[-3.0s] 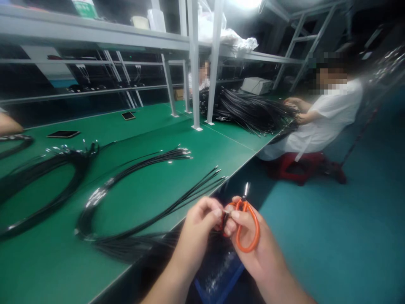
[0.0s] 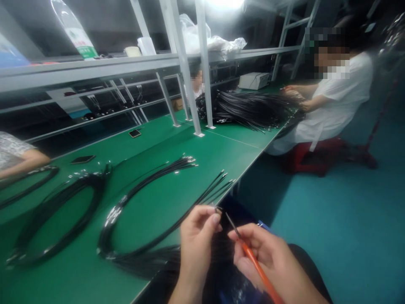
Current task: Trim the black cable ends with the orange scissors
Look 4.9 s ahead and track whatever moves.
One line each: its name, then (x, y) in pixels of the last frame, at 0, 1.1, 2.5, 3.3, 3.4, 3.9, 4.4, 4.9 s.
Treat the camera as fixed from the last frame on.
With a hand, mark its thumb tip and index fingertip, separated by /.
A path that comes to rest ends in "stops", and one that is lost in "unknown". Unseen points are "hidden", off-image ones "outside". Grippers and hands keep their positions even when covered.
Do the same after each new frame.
orange scissors: (249, 253) (253, 247) (276, 235) (274, 213) (272, 214) (268, 219) (256, 222) (255, 227)
black cable: (218, 212) (228, 211) (257, 234) hidden hidden hidden hidden hidden
black cable: hidden hidden hidden (251, 203) (252, 212) (251, 217) (242, 217) (238, 222)
left hand: (276, 215)/(274, 214) (286, 219)/(284, 219) (302, 229)/(306, 232) (307, 211)/(309, 213) (308, 221)/(308, 224) (306, 228)/(310, 235) (301, 224)/(297, 223) (293, 216)/(294, 226)
right hand: (288, 260)/(288, 239) (290, 241)/(290, 241) (313, 222)/(314, 216) (318, 210)/(322, 200) (318, 211)/(321, 200) (310, 212)/(317, 204) (300, 218)/(306, 209) (301, 221)/(303, 210)

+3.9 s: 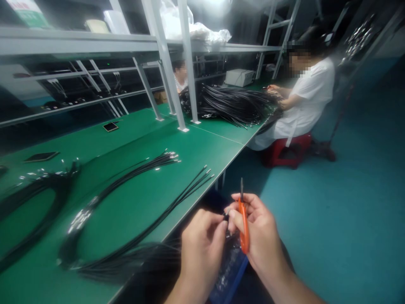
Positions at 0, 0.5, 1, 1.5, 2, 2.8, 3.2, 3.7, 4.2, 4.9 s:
orange scissors: (244, 217) (231, 222) (230, 227) (229, 225) (226, 220) (228, 218) (215, 223) (223, 253) (222, 250) (227, 254)
black cable: (226, 217) (216, 217) (210, 224) (205, 222) (205, 217) (199, 213) (200, 216) (190, 211) (197, 213) (196, 213)
left hand: (281, 223)/(285, 229) (276, 219)/(273, 219) (268, 213)/(269, 222) (260, 215)/(264, 211) (265, 221)/(268, 221) (265, 219)/(262, 227) (265, 221)/(264, 228) (253, 213)/(252, 214) (258, 218)/(259, 220) (256, 214)/(257, 215)
right hand: (285, 208)/(292, 199) (275, 214)/(282, 204) (276, 217)/(279, 206) (275, 213)/(279, 203) (272, 210)/(277, 200) (273, 209)/(281, 196) (272, 218)/(268, 206) (261, 254)/(263, 235) (257, 242)/(260, 234) (265, 247)/(265, 242)

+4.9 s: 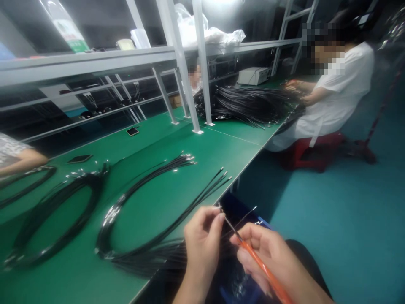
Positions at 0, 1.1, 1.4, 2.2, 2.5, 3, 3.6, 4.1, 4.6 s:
orange scissors: (251, 253) (263, 232) (263, 226) (266, 230) (271, 249) (266, 243) (262, 239) (260, 226) (270, 213)
black cable: (221, 211) (233, 211) (242, 217) (240, 220) (232, 218) (234, 220) (249, 244) hidden hidden
black cable: hidden hidden hidden hidden hidden hidden hidden (186, 208) (248, 204)
left hand: (278, 216)/(279, 216) (288, 219)/(291, 216) (294, 224)/(296, 227) (292, 222)/(292, 227) (290, 222)/(286, 224) (292, 224)/(288, 227) (308, 235)/(312, 239) (244, 203)/(245, 207) (309, 210)/(309, 213)
right hand: (289, 250)/(289, 244) (300, 228)/(307, 213) (305, 219)/(313, 205) (303, 222)/(308, 207) (317, 262)/(304, 245) (305, 244)/(298, 240) (301, 222)/(301, 211) (305, 209)/(309, 200) (314, 207)/(319, 198)

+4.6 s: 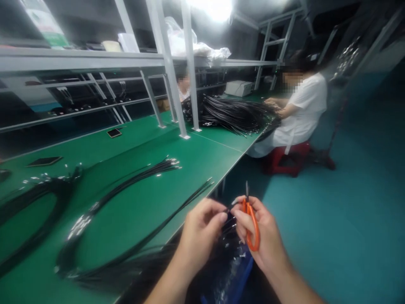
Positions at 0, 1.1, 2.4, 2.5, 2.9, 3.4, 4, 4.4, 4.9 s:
orange scissors: (250, 218) (236, 229) (228, 234) (228, 232) (226, 227) (229, 231) (221, 246) (229, 254) (225, 265)
black cable: (228, 210) (220, 226) (210, 228) (206, 225) (205, 228) (202, 229) (204, 231) (194, 225) (198, 225)
left hand: (285, 214)/(285, 217) (276, 230)/(275, 231) (260, 226)/(268, 223) (257, 225)/(264, 224) (267, 229)/(265, 235) (266, 232)/(261, 239) (268, 234)/(264, 240) (256, 227)/(254, 228) (259, 229)/(257, 231)
right hand: (290, 211)/(295, 202) (281, 223)/(284, 213) (272, 222)/(277, 213) (272, 221)/(277, 212) (268, 214)/(274, 207) (271, 218)/(279, 208) (266, 227)/(270, 218) (271, 242)/(276, 224) (258, 260)/(261, 248)

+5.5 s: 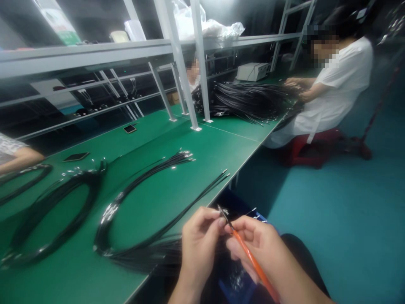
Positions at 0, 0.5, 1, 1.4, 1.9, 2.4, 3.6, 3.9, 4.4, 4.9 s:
orange scissors: (247, 251) (255, 249) (251, 257) (251, 255) (262, 233) (260, 224) (272, 257) (264, 251) (257, 249) (276, 227)
black cable: (222, 214) (222, 213) (223, 215) (225, 215) (234, 220) (238, 221) (221, 217) (225, 218) (227, 219) (242, 225)
left hand: (282, 220)/(280, 222) (281, 219)/(279, 220) (281, 221)/(281, 225) (281, 220)/(281, 223) (289, 222)/(288, 227) (291, 222)/(291, 231) (282, 219)/(277, 224) (286, 223)/(280, 226) (287, 223)/(282, 227) (289, 216)/(291, 218)
right hand: (279, 243)/(282, 237) (286, 243)/(288, 238) (284, 250)/(286, 242) (286, 251)/(289, 246) (299, 222)/(306, 210) (299, 210)/(304, 202) (308, 269)/(298, 243) (296, 252)/(291, 243) (296, 248)/(297, 244) (311, 211)/(313, 202)

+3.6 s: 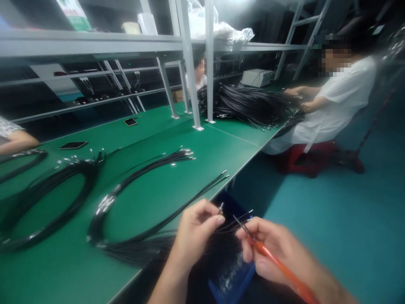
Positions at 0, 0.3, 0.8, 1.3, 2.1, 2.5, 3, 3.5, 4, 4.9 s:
orange scissors: (269, 254) (261, 248) (254, 246) (274, 226) (271, 204) (270, 206) (262, 209) (253, 220) (252, 219) (245, 206)
black cable: (220, 211) (224, 213) (226, 214) (239, 222) hidden hidden hidden hidden hidden hidden
black cable: hidden hidden hidden hidden (253, 192) (252, 204) (246, 210) (238, 215) (236, 217) (226, 203)
left hand: (281, 218)/(275, 222) (285, 222)/(279, 225) (285, 222)/(280, 225) (286, 217)/(288, 219) (309, 203)/(312, 206) (307, 219)/(303, 225) (303, 223)/(304, 230) (300, 219)/(298, 226) (293, 214)/(290, 217) (287, 212)/(286, 218)
right hand: (303, 268)/(295, 243) (293, 250)/(288, 242) (292, 247)/(294, 243) (311, 212)/(311, 204) (317, 203)/(320, 195) (314, 206)/(320, 196) (309, 212)/(307, 201) (299, 219)/(301, 206) (301, 216)/(301, 205) (293, 202)/(296, 195)

